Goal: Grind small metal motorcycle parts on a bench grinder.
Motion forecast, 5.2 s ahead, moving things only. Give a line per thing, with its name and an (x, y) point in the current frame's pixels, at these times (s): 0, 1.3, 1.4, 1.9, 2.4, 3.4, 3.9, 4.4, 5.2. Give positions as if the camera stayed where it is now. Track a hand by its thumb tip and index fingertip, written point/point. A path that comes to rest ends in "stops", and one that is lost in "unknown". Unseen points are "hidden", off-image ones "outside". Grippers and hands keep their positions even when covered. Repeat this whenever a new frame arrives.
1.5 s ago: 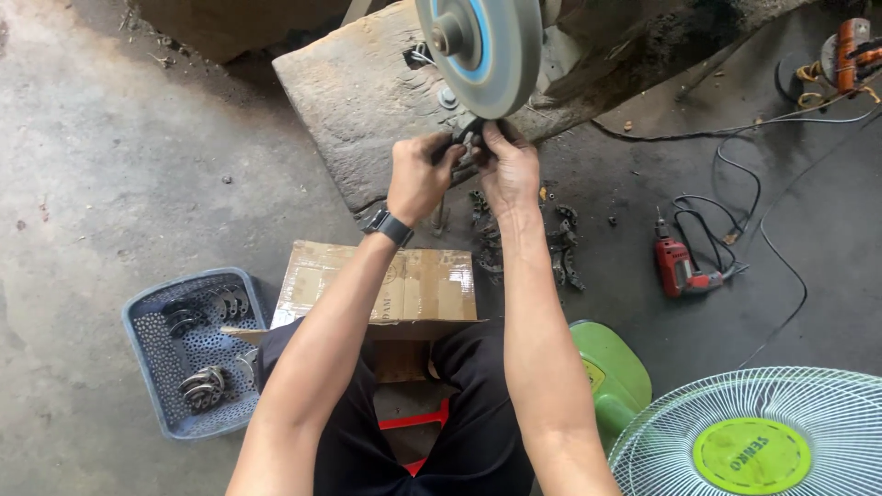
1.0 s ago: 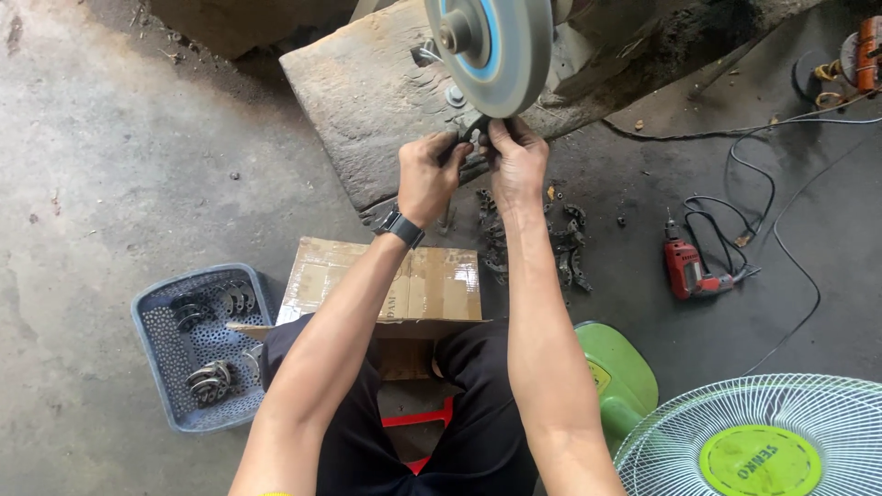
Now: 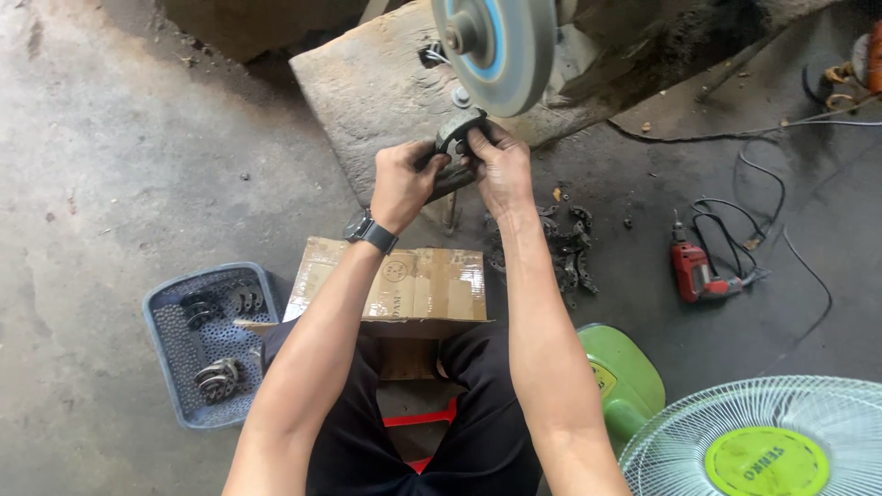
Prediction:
curved metal clutch shoe: (459, 125) (444, 126) (453, 123) (461, 121) (463, 121) (475, 124) (485, 125) (492, 127) (480, 123)
left hand: (444, 156)/(442, 147) (428, 152)/(423, 142) (436, 151)/(433, 142) (449, 151)/(442, 140) (452, 146)/(444, 133) (463, 132)/(457, 122) (474, 126)/(470, 115) (479, 131)/(474, 120) (467, 134)/(462, 124)
right hand: (470, 129)/(465, 122) (458, 127)/(452, 121) (466, 125)/(459, 122) (476, 122)/(471, 114) (483, 122)/(476, 112) (498, 125)/(493, 115) (513, 119)/(510, 108) (518, 118)/(510, 108) (506, 121)/(502, 112)

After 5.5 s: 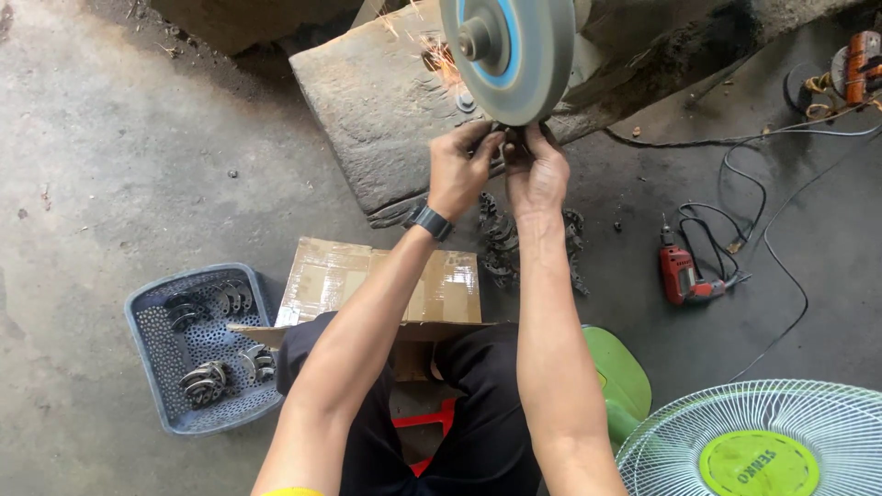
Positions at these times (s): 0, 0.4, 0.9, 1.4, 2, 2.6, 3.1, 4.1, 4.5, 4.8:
curved metal clutch shoe: (507, 131) (475, 127) (468, 122) (466, 125) (482, 128) (487, 129) (453, 124) (485, 133) (516, 130) (485, 130)
left hand: (499, 135)/(495, 124) (452, 148)/(450, 129) (454, 139)/(447, 123) (454, 140)/(450, 123) (471, 140)/(466, 126) (476, 145)/(471, 131) (433, 151)/(432, 136) (461, 150)/(457, 132) (489, 130)/(489, 135) (470, 147)/(467, 148)
right hand: (535, 120)/(527, 111) (492, 133)/(490, 123) (487, 122)/(484, 112) (488, 121)/(490, 108) (506, 124)/(502, 112) (511, 116)/(505, 109) (469, 124)/(461, 119) (502, 141)/(491, 133) (530, 142)/(515, 137) (511, 131)/(497, 130)

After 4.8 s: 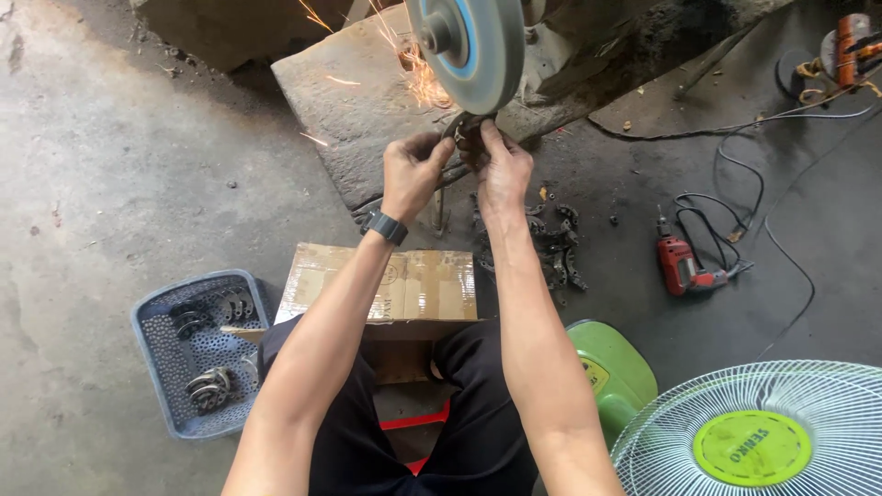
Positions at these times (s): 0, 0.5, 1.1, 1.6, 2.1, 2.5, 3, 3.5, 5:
curved metal clutch shoe: (464, 123) (439, 126) (462, 119) (410, 143) (202, 279) (187, 363) (198, 345) (153, 333) hidden
left hand: (450, 140)/(449, 142) (409, 144)/(410, 124) (435, 129)/(441, 109) (388, 168)/(389, 150) (221, 319)/(217, 289) (208, 363)/(204, 363) (213, 340)/(210, 343) (167, 331)/(170, 326) (471, 265)/(471, 245)
right hand: (489, 122)/(477, 123) (457, 127)/(446, 123) (482, 122)/(480, 112) (427, 133)/(418, 128) (212, 253)/(207, 251) (81, 373)/(64, 360) (103, 352)/(95, 338) (128, 320)/(135, 309) (460, 238)/(462, 235)

